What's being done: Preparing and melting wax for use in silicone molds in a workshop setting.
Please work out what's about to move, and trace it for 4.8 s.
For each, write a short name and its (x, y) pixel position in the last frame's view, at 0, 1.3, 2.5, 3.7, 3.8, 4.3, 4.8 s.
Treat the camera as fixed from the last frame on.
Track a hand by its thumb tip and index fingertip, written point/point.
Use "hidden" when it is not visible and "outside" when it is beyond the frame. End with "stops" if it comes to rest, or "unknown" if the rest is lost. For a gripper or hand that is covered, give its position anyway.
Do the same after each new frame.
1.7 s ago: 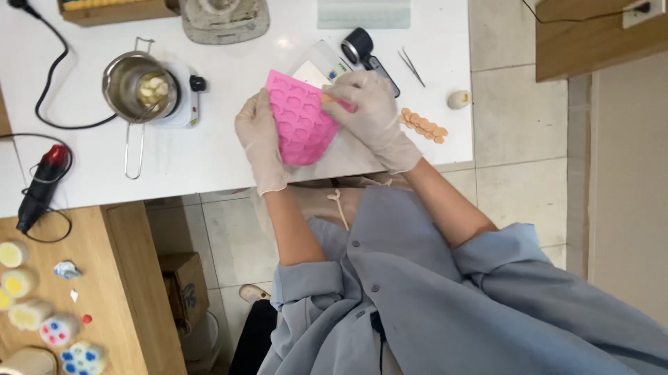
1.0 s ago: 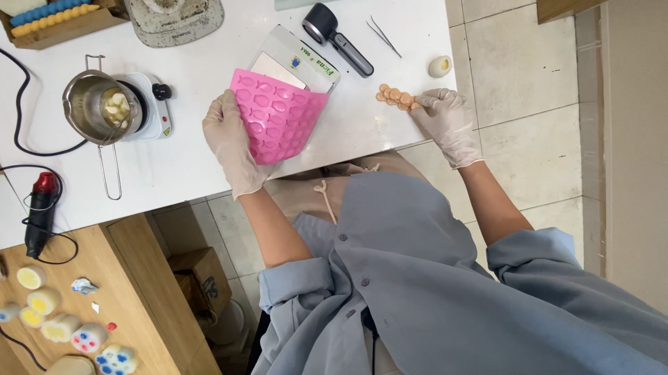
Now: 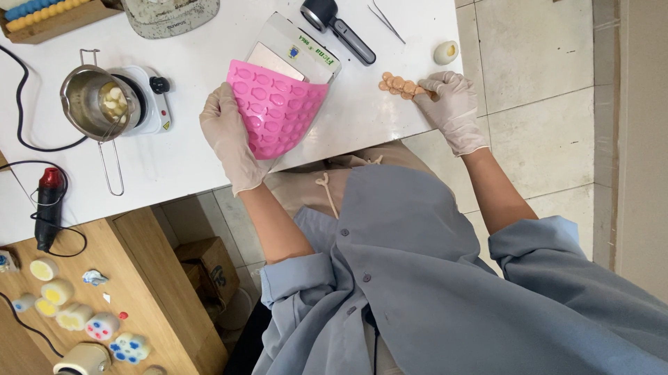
pink silicone mold: (273, 108) (268, 107) (233, 89) (298, 129) (306, 142) (280, 154) (261, 140)
white appliance with perforated metal top: (285, 65) (285, 65) (285, 65) (334, 118) (338, 132) (322, 141) (321, 126)
left hand: (225, 86)/(236, 88) (217, 93)/(222, 89) (232, 125)/(208, 112) (286, 145)/(256, 114) (288, 152)/(266, 119) (254, 147)/(247, 121) (229, 128)/(242, 115)
right hand: (417, 99)/(423, 84) (372, 81)/(368, 87) (234, 21)/(253, 3) (305, 83)/(308, 84) (321, 108)/(321, 106) (294, 137)/(308, 113) (268, 107)/(270, 96)

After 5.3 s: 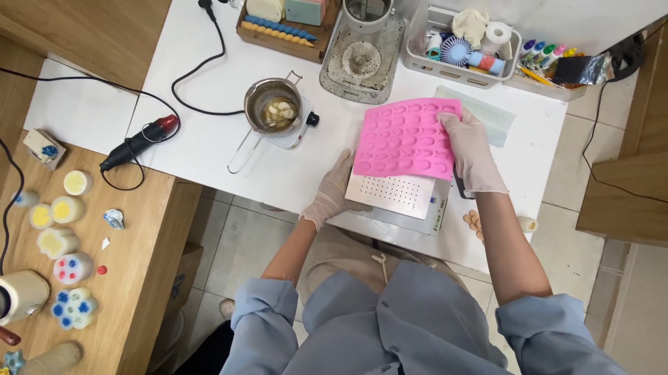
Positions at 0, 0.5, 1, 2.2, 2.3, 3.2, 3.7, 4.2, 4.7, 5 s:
pink silicone mold: (407, 140) (382, 59) (374, 60) (379, 61) stops
white appliance with perforated metal top: (392, 195) (391, 199) (389, 201) (390, 203) (389, 207) (386, 206) (397, 195) (391, 192) stops
steel melting pot with wire handle: (273, 106) (273, 106) (273, 106) (273, 106) (273, 106) (273, 106) (273, 106) (273, 106) (298, 115) (293, 112)
small metal spoon: hidden hidden hidden hidden hidden hidden hidden (282, 114) (296, 111) (296, 112)
left hand: (368, 211)/(365, 157) (368, 211)/(360, 155) (370, 203)/(366, 154) (366, 193)/(372, 168) (366, 196)/(371, 171) (365, 203)/(368, 173) (361, 213)/(370, 162) (261, 142)/(259, 130) (270, 146)/(288, 160) (265, 140)/(285, 158)
right hand: (443, 114)/(437, 111) (406, 86)/(395, 83) (383, 91)/(377, 85) (383, 100)/(379, 98) (384, 102)/(380, 100) (382, 99)/(379, 98) (385, 102)/(377, 104) (273, 144)/(283, 117) (303, 120)/(307, 110) (303, 107)/(305, 104)

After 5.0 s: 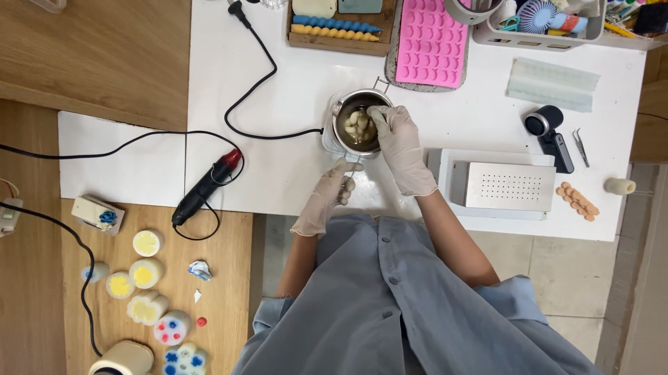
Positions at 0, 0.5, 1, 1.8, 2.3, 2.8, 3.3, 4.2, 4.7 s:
right hand: (375, 115)/(374, 111) (394, 113)/(387, 111) (386, 114)/(382, 113) (384, 112)/(378, 109) (387, 114)/(382, 109) (383, 116)/(378, 114) (385, 128)/(378, 120) (386, 109)/(393, 112) (379, 123)/(377, 118)

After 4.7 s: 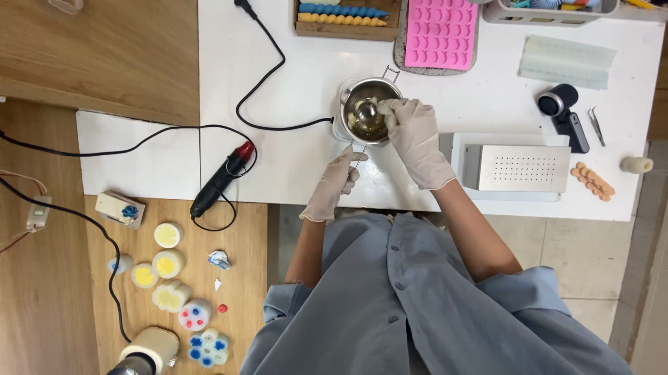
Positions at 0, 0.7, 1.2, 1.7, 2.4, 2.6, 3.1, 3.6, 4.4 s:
steel melting pot with wire handle: (372, 110) (383, 101) (364, 114) (364, 114) (364, 114) (364, 114) (364, 114) (364, 114) (353, 107)
small metal spoon: (367, 109) (386, 100) (356, 118) stops
black heat gun with red nozzle: (222, 179) (222, 179) (222, 179) (222, 179) (225, 173) (229, 168) (223, 174) (317, 148) (396, 190)
left hand: (351, 156)/(368, 157) (340, 172)/(341, 170) (302, 189)/(304, 185) outside (223, 209)/(199, 179) (235, 199)/(219, 186) (201, 195)/(247, 184) (337, 207)/(327, 178) (337, 159)/(324, 137)
right hand: (390, 112)/(387, 106) (400, 97)/(400, 93) (442, 91)/(444, 89) (141, 188)/(136, 176) (248, 187)/(247, 197) (247, 184)/(243, 194) (275, 183)/(283, 181) (335, 219)/(325, 163) (414, 230)/(405, 194)

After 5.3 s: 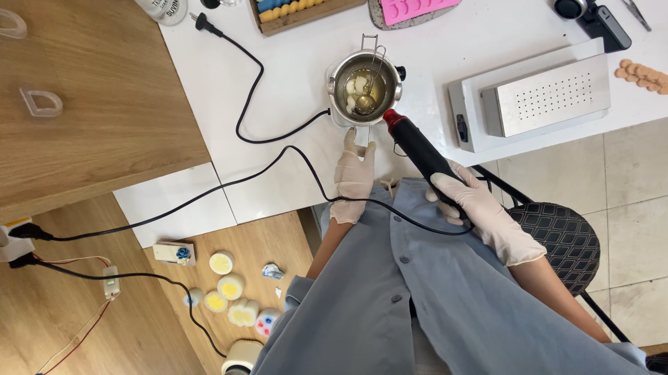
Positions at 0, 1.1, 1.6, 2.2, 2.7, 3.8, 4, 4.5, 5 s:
black heat gun with red nozzle: (423, 157) (423, 157) (430, 153) (425, 154) (426, 153) (424, 156) (421, 158) (415, 163) (409, 168)
left hand: (372, 145)/(351, 128) (375, 143)/(353, 127) (375, 144)/(354, 128) (376, 144)/(355, 130) (376, 145)/(355, 130) (377, 144)/(356, 129) (378, 143)/(357, 129) (380, 141)/(360, 128) (379, 151)/(364, 138)
right hand: (436, 177)/(430, 163) (436, 175)/(428, 164) (443, 170)/(433, 157) (439, 173)/(431, 160) (438, 173)/(430, 161) (438, 175)/(429, 162) (436, 175)/(423, 166) (426, 178)/(417, 165) (419, 186)/(417, 167)

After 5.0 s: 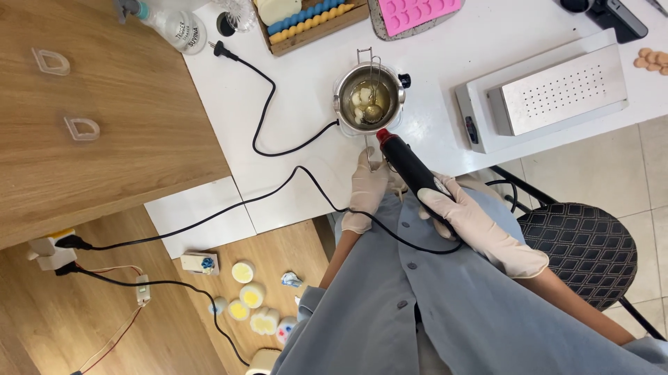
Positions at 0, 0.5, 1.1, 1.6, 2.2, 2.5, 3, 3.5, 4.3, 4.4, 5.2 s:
steel melting pot with wire handle: (369, 98) (371, 103) (377, 103) (367, 106) (353, 108) (364, 110) (372, 114) (377, 118) (382, 117) stops
black heat gun with red nozzle: (412, 176) (420, 182) (424, 178) (396, 189) (372, 201) (387, 199) (401, 201) (409, 201) (410, 205) stops
left hand: (388, 161)/(374, 148) (390, 166)/(368, 153) (391, 167)/(362, 151) (371, 169)/(356, 148) (342, 171)/(328, 141) (342, 166)/(331, 142) (333, 161)/(332, 137) (331, 160)/(332, 133) (331, 158)/(337, 131) stops
right hand: (423, 194)/(424, 176) (431, 198)/(428, 181) (435, 191)/(435, 175) (402, 203)/(398, 200) (374, 219)/(376, 204) (396, 219)/(389, 207) (408, 215)/(403, 208) (420, 216)/(414, 214) (421, 220)/(414, 221) stops

